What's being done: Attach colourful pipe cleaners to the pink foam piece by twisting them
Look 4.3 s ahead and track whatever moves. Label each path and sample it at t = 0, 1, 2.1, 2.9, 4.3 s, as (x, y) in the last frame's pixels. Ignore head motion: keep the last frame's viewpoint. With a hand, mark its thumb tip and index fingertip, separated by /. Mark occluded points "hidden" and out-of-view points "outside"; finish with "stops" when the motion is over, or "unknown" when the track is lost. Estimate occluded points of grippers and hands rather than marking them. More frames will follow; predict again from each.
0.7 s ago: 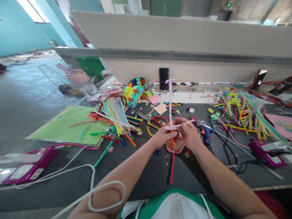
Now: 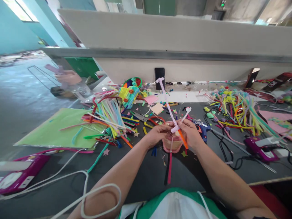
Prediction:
lilac and orange pipe cleaner figure: (174, 122) (161, 138) (166, 137) (170, 130) (175, 139)
left hand: (173, 138)/(175, 133) (163, 127)/(163, 125) (164, 126)/(165, 122) (143, 113)/(141, 108) (170, 120)/(170, 124)
right hand: (178, 123)/(174, 123) (166, 137)/(163, 140) (168, 130)/(166, 132) (174, 125)/(171, 121) (173, 126)/(173, 127)

